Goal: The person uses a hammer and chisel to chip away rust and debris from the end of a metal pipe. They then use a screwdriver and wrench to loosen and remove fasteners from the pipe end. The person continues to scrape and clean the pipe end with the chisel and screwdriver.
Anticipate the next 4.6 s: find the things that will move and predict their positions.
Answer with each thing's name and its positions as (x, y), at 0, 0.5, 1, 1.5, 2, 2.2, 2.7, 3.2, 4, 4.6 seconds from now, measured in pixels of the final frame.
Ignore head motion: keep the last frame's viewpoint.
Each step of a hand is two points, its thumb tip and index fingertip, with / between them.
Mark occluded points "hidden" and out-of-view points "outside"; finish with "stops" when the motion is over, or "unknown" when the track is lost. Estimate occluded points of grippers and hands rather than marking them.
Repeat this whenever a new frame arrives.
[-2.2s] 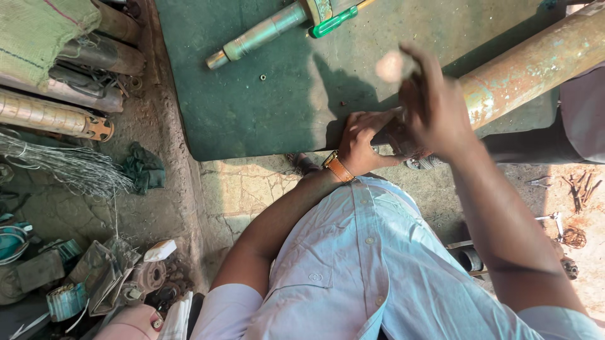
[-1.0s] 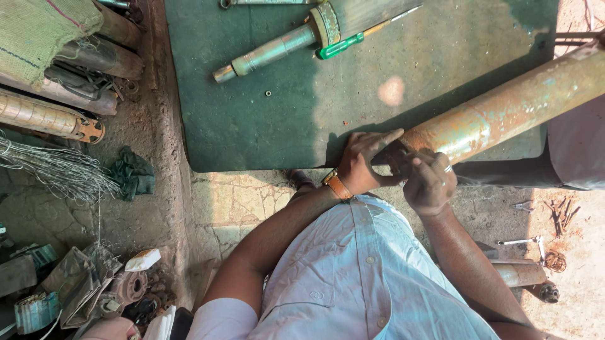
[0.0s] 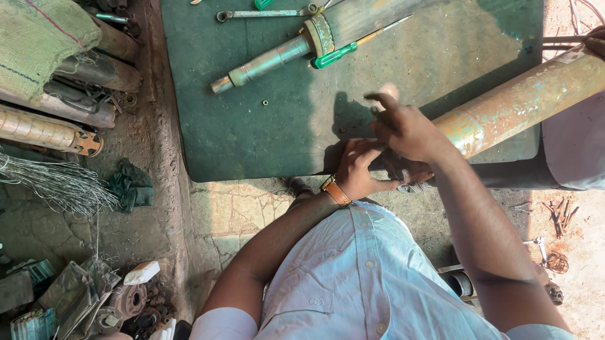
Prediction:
small metal wrench: (380, 113) (424, 152) (371, 109) (428, 161) (417, 127) (432, 161) (418, 162) (414, 169) stops
large rusty metal pipe: (506, 110) (501, 113) (500, 116) (497, 121) (499, 131) (504, 132) (510, 127) (516, 139) (514, 142) (510, 145)
left hand: (397, 184)/(389, 144) (401, 185)/(396, 135) (396, 185)/(389, 145) (403, 192)/(397, 144) (401, 196)/(398, 151) (404, 196)/(401, 149) (399, 172)/(392, 167) (402, 178)/(396, 172) (397, 183)/(392, 176) (396, 179)/(390, 174)
right hand: (376, 125)/(365, 96) (416, 139)/(431, 117) (371, 110)/(367, 94) (423, 150)/(435, 129) (410, 131)/(404, 116) (425, 161)/(420, 144) (407, 164)/(417, 137) (404, 175)/(416, 148) (410, 178)/(417, 151) (410, 178)/(415, 150)

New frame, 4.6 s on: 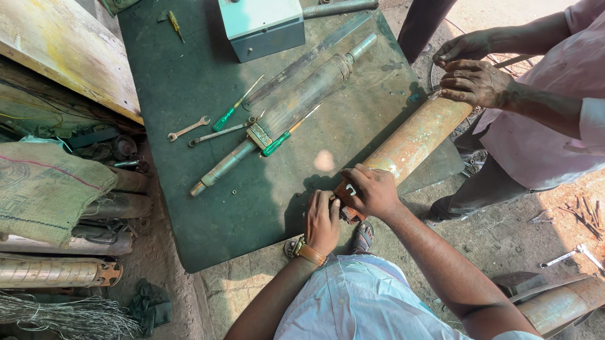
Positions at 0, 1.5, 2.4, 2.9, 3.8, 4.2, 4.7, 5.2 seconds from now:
small metal wrench: (351, 190) (378, 189) (362, 207) (366, 205) (324, 175) (356, 197) (362, 195) (335, 172)
large rusty metal pipe: (411, 144) (411, 152) (402, 154) (399, 156) (402, 152) (399, 154) (395, 160) (396, 159)
left hand: (337, 199)/(333, 197) (369, 231)/(336, 190) (371, 218)/(340, 185) (372, 220)/(342, 184) (380, 225)/(346, 194) (375, 223)/(344, 187) (374, 223)/(343, 185) (380, 226)/(347, 192)
right hand: (352, 195)/(344, 171) (368, 187)/(362, 177) (363, 207)/(359, 195) (359, 205)/(358, 203) (319, 182)/(316, 175) (350, 187)/(345, 167) (360, 189)/(351, 171) (336, 179)/(323, 163)

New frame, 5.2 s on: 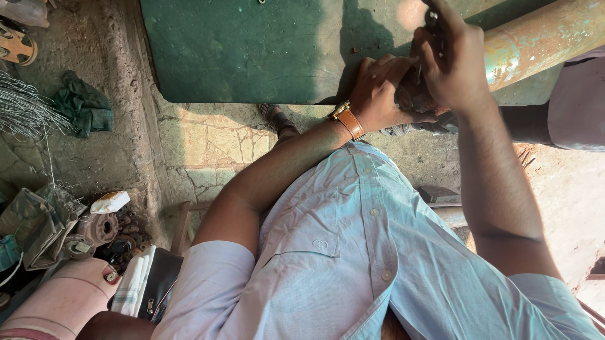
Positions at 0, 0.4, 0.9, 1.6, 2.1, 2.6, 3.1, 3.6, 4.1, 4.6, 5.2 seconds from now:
small metal wrench: (432, 26) (398, 16) (461, 71) (458, 81) (420, 24) (459, 75) (484, 23) (500, 49) (503, 48) (501, 42) (496, 37)
large rusty metal pipe: (525, 45) (520, 49) (522, 49) (520, 56) (511, 59) (517, 57) (531, 58) (554, 48) (556, 52) (580, 40) (582, 33)
left hand: (432, 123)/(418, 63) (431, 125)/(414, 67) (428, 121)/(421, 55) (427, 118)/(422, 56) (429, 123)/(415, 69) (424, 115)/(420, 56) (426, 122)/(423, 59) (411, 87)/(404, 84) (414, 86)/(409, 83) (412, 80)/(408, 77) (402, 77)/(400, 75)
right hand: (424, 38)/(424, 1) (401, 32)/(396, 24) (452, 61)/(469, 34) (453, 72)/(464, 58) (415, 19)/(413, 20) (451, 76)/(464, 47) (461, 28)/(474, 10) (488, 51)/(508, 30) (488, 52)/(512, 26) (488, 50)/(514, 20) (481, 45)/(506, 17)

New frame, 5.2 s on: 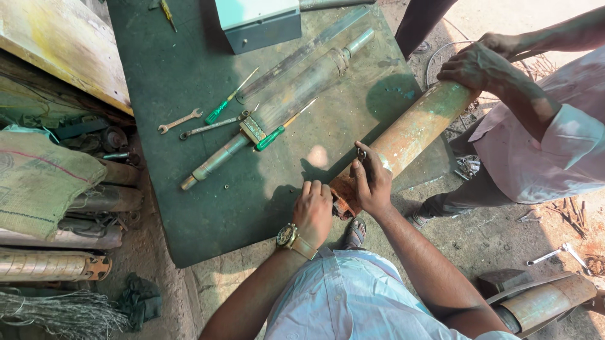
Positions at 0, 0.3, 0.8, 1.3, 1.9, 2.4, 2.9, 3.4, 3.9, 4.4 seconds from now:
small metal wrench: (362, 155) (361, 155) (359, 157) (357, 158) (358, 156) (361, 153) (371, 155) (349, 190) (338, 193) (334, 176)
large rusty metal pipe: (413, 132) (412, 134) (409, 138) (410, 140) (408, 140) (407, 134) (400, 146) (394, 151) stops
left hand: (327, 197)/(325, 197) (327, 195)/(324, 193) (327, 196)/(323, 196) (327, 196)/(323, 196) (326, 196)/(322, 196) (329, 197)/(326, 198) (337, 199)/(327, 187) (355, 222)/(325, 176) (353, 220)/(327, 177) (358, 220)/(328, 181)
right hand: (357, 162)/(359, 144) (356, 163)/(359, 144) (354, 163)/(357, 143) (353, 165)/(356, 145) (352, 164)/(356, 144) (356, 159)/(357, 140) (365, 161)/(368, 142) (347, 186)/(365, 161) (336, 183)/(354, 153) (328, 176)/(324, 149)

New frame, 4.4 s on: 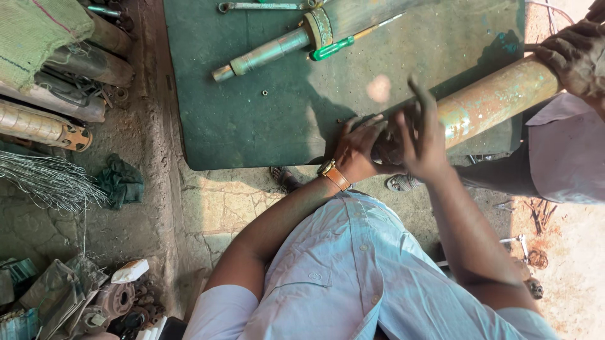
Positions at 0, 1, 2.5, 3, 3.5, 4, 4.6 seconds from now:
small metal wrench: (412, 118) (417, 127) (406, 123) (381, 107) (414, 121) (364, 98) (391, 117)
right hand: (404, 116)/(417, 81) (405, 124)/(415, 115) (391, 112)/(399, 92) (367, 121)/(372, 96) (397, 123)/(408, 97) (359, 107)/(361, 89) (385, 127)/(394, 106)

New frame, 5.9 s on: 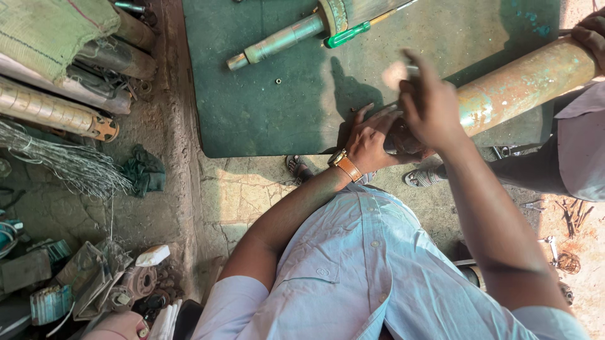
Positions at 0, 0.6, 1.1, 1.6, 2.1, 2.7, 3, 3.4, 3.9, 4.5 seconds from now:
small metal wrench: (411, 74) (426, 117) (378, 84) (430, 119) (386, 85) (427, 109) (393, 83) (451, 74) (445, 81) (445, 80)
large rusty metal pipe: (501, 92) (502, 93) (500, 94) (503, 94) (502, 95) (503, 92) (499, 94) (511, 91) (514, 89) (523, 96)
left hand: (416, 161)/(402, 111) (414, 162)/(400, 112) (414, 163)/(399, 118) (409, 161)/(397, 110) (411, 164)/(396, 113) (411, 161)/(398, 111) (415, 164)/(400, 115) (411, 155)/(401, 106) (396, 130)/(390, 127) (400, 124)/(398, 121)
right hand: (400, 90)/(405, 57) (413, 115)/(428, 85) (377, 98)/(373, 70) (412, 118)/(428, 96) (379, 99)/(381, 84) (413, 118)/(421, 82) (388, 103)/(391, 83) (441, 84)/(443, 64) (437, 93)/(442, 76) (437, 95)/(447, 78)

